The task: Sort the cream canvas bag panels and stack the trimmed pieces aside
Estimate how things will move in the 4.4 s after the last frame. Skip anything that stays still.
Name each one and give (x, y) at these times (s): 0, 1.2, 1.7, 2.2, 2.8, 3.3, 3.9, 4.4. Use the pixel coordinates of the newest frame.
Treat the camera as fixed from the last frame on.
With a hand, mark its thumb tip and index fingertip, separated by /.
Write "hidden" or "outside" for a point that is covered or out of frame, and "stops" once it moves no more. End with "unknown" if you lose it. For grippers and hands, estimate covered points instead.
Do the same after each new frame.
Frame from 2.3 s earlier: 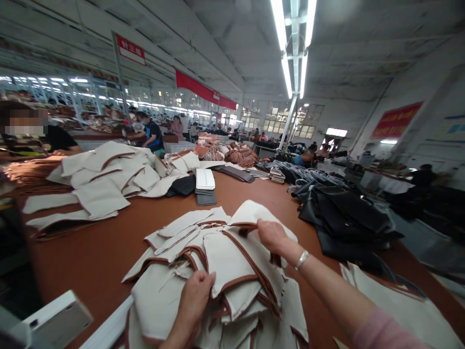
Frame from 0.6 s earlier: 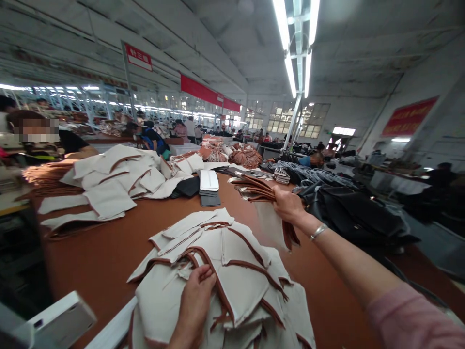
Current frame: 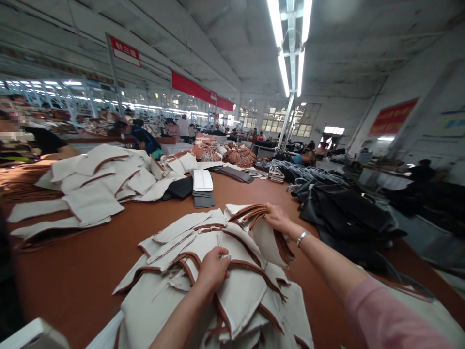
bunch of brown-trimmed cream canvas panels: (262, 229) (370, 288) (424, 303) stops
bunch of brown-trimmed cream canvas panels: hidden hidden (241, 273) (223, 251) (223, 244) (325, 282) (332, 310) (262, 263)
right hand: (266, 214)/(264, 214) (424, 287)/(419, 283) (338, 267)/(331, 258) (242, 242)/(240, 233) (244, 239)/(236, 239) (326, 260)/(321, 264) (325, 278)/(307, 271) (283, 240)/(274, 238)

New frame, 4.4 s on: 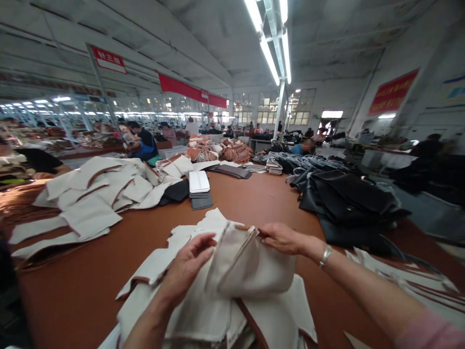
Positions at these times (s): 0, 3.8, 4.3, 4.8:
bunch of brown-trimmed cream canvas panels: (251, 262) (385, 278) hidden hidden
bunch of brown-trimmed cream canvas panels: hidden (227, 223) (214, 222) (232, 221)
left hand: (210, 248)/(209, 240) (156, 266)/(150, 255) (143, 280)/(151, 266) (151, 242)/(157, 235)

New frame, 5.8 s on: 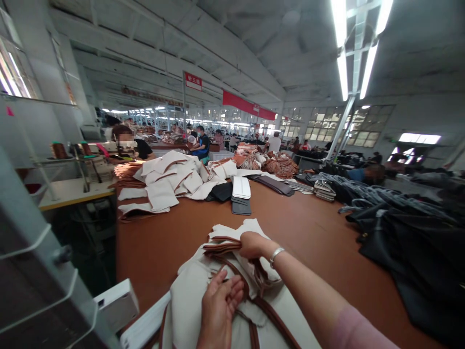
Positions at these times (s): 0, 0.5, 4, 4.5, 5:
bunch of brown-trimmed cream canvas panels: (243, 254) (351, 250) hidden hidden hidden
bunch of brown-trimmed cream canvas panels: hidden hidden (294, 303) (270, 273) (305, 283)
left hand: (233, 283)/(225, 272) (221, 263)/(229, 254) (239, 307)/(235, 294) (219, 308)/(221, 294) (241, 259)/(239, 265)
right hand: (242, 259)/(243, 254) (347, 234)/(344, 237) unknown

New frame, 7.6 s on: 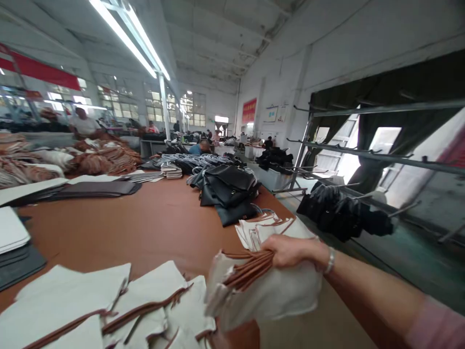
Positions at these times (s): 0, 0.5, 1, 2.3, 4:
bunch of brown-trimmed cream canvas panels: (262, 283) hidden hidden hidden (284, 289)
bunch of brown-trimmed cream canvas panels: hidden outside (17, 346) (103, 249) (204, 337)

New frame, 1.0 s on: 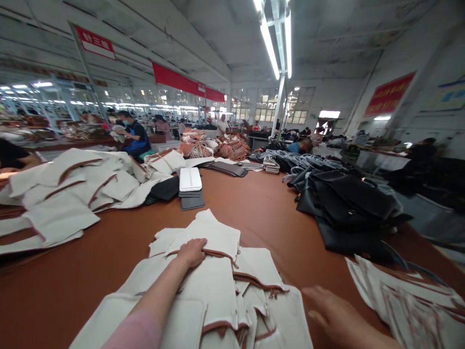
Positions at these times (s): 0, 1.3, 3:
bunch of brown-trimmed cream canvas panels: (207, 238) (241, 207) outside
left hand: (207, 253)/(207, 246) (207, 236)/(209, 237) unknown
right hand: (317, 309)/(305, 289) (233, 215)/(234, 215) outside

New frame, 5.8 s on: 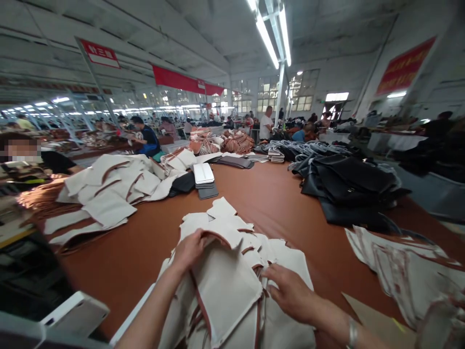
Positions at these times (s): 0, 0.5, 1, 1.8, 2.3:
bunch of brown-trimmed cream canvas panels: (214, 238) (182, 186) (224, 265) (253, 252) (204, 261)
left hand: (205, 244)/(208, 243) (178, 188)/(177, 189) (194, 243)/(199, 246) (241, 282)/(243, 257) (207, 313)/(202, 281)
right hand: (277, 294)/(265, 285) (234, 267)/(235, 251) (253, 251)/(251, 250) (257, 238)/(257, 244) (219, 262)/(214, 256)

